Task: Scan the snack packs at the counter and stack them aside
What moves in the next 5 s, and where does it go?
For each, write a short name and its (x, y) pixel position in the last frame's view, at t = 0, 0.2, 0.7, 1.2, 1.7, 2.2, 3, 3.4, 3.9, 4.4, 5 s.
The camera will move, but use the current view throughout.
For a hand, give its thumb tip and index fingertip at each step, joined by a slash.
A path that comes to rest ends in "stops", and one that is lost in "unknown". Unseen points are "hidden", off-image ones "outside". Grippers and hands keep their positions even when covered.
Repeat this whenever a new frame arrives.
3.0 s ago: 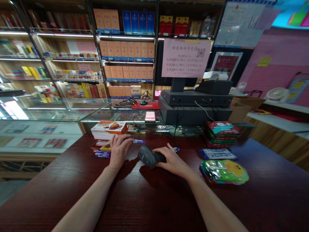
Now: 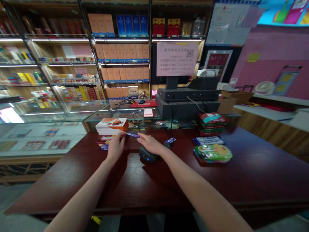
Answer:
purple candy stick pack: (132, 135) (128, 135) (113, 143) (108, 147) stops
left hand: (124, 138)/(126, 134) (118, 138)/(121, 134) (102, 146)/(107, 142) (98, 152)/(100, 149) (98, 154)/(100, 150) (98, 154)/(99, 149) (98, 150)/(97, 144) (107, 142)/(108, 135) (125, 131)/(127, 126) (150, 129)/(151, 125) (165, 137)/(166, 136)
right hand: (137, 139)/(136, 133) (135, 142)/(132, 133) (119, 153)/(116, 141) (112, 160)/(114, 144) (108, 162)/(112, 146) (105, 164)/(109, 147) (111, 160)/(114, 144) (120, 146)/(120, 135) (143, 136)/(141, 126) (166, 135)/(164, 126) (174, 139)/(171, 133)

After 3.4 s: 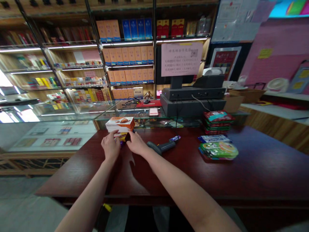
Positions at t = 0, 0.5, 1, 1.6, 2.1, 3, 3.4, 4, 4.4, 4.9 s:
purple candy stick pack: (175, 139) (175, 139) (175, 139) (175, 139) (176, 135) (166, 127) (159, 129) stops
left hand: (116, 138)/(117, 131) (132, 128)/(134, 123) (155, 127)/(156, 123) (170, 135)/(171, 134) (173, 138)/(173, 137) (161, 129)/(163, 125) (152, 130)/(153, 129) (153, 132)/(153, 131) stops
right hand: (128, 142)/(127, 131) (149, 133)/(147, 124) (171, 132)/(169, 124) (179, 137)/(176, 131) (175, 138)/(174, 136) (169, 132)/(167, 129) (166, 133)/(163, 130) (165, 135)/(161, 131) stops

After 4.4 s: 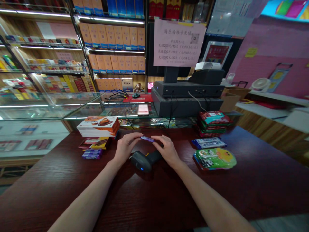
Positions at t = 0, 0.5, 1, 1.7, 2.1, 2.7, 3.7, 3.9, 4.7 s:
black barcode scanner: (146, 161) (146, 161) (146, 161) (146, 160) (145, 161) (146, 150) (146, 158) stops
purple candy stick pack: (147, 139) (148, 139) (148, 139) (137, 132) (131, 131) (131, 132) (131, 132) (132, 132) (140, 134)
left hand: (139, 138)/(142, 136) (141, 140)/(143, 137) (141, 141)/(144, 138) (130, 135)/(133, 132) (126, 134)/(128, 130) (126, 134)/(129, 130) (126, 134)/(128, 131) (126, 134)/(129, 130) (133, 137)/(137, 133)
right hand: (154, 143)/(151, 138) (155, 142)/(152, 139) (155, 141)/(153, 139) (155, 160)/(148, 150) (153, 163)/(144, 152) (152, 155)/(148, 145) (153, 163)/(148, 152) (153, 166)/(147, 152) (153, 147)/(151, 134)

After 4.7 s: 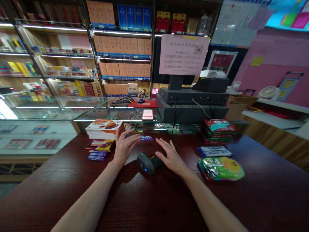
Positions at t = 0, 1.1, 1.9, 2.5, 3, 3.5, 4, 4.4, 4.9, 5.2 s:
purple candy stick pack: (145, 138) (145, 135) (108, 140) (97, 152) (99, 155) stops
left hand: (138, 141)/(141, 137) (138, 138)/(139, 135) (96, 141)/(97, 139) (87, 150)/(88, 150) (89, 152)/(90, 152) (89, 152)/(91, 152) (84, 149)/(87, 146) (94, 143)/(95, 140) (119, 137)/(121, 135) (131, 137)/(133, 135)
right hand: (157, 152)/(155, 139) (152, 150)/(150, 135) (109, 158)/(111, 143) (100, 163)/(99, 153) (101, 162)/(101, 152) (101, 164)/(101, 154) (106, 158)/(106, 147) (117, 149)/(115, 138) (139, 144)/(137, 135) (151, 143)/(148, 135)

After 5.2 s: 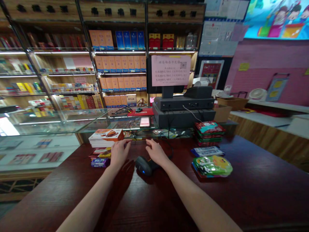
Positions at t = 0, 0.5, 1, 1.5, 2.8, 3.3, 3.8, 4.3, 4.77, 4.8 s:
red and teal snack pack: (209, 127) (209, 127) (209, 127) (209, 127) (210, 127) (209, 127) (196, 127) (185, 128) (182, 128) (182, 128)
stack of red and green snack packs: (209, 137) (209, 137) (209, 137) (209, 137) (212, 137) (212, 137) (201, 137) (190, 138) stops
left hand: (130, 143)/(131, 141) (146, 141)/(148, 140) (165, 139)/(166, 137) (189, 143)/(187, 131) (211, 140)/(195, 129) (204, 133)/(194, 130) (191, 132)/(184, 130) unknown
right hand: (147, 147)/(145, 140) (163, 145)/(160, 138) (180, 142)/(177, 135) (202, 140)/(199, 132) (225, 135)/(220, 133) unknown

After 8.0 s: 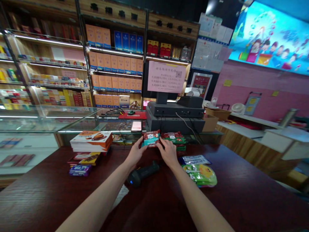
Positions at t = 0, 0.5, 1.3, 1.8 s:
red and teal snack pack: (151, 139) (139, 139) (134, 142) (134, 143)
left hand: (148, 146)/(146, 136) (135, 146)/(133, 136) (126, 151)/(125, 141) (124, 154)/(124, 144)
right hand: (158, 143)/(158, 138) (147, 145)/(147, 139) (145, 147)/(144, 142) (144, 153)/(143, 144)

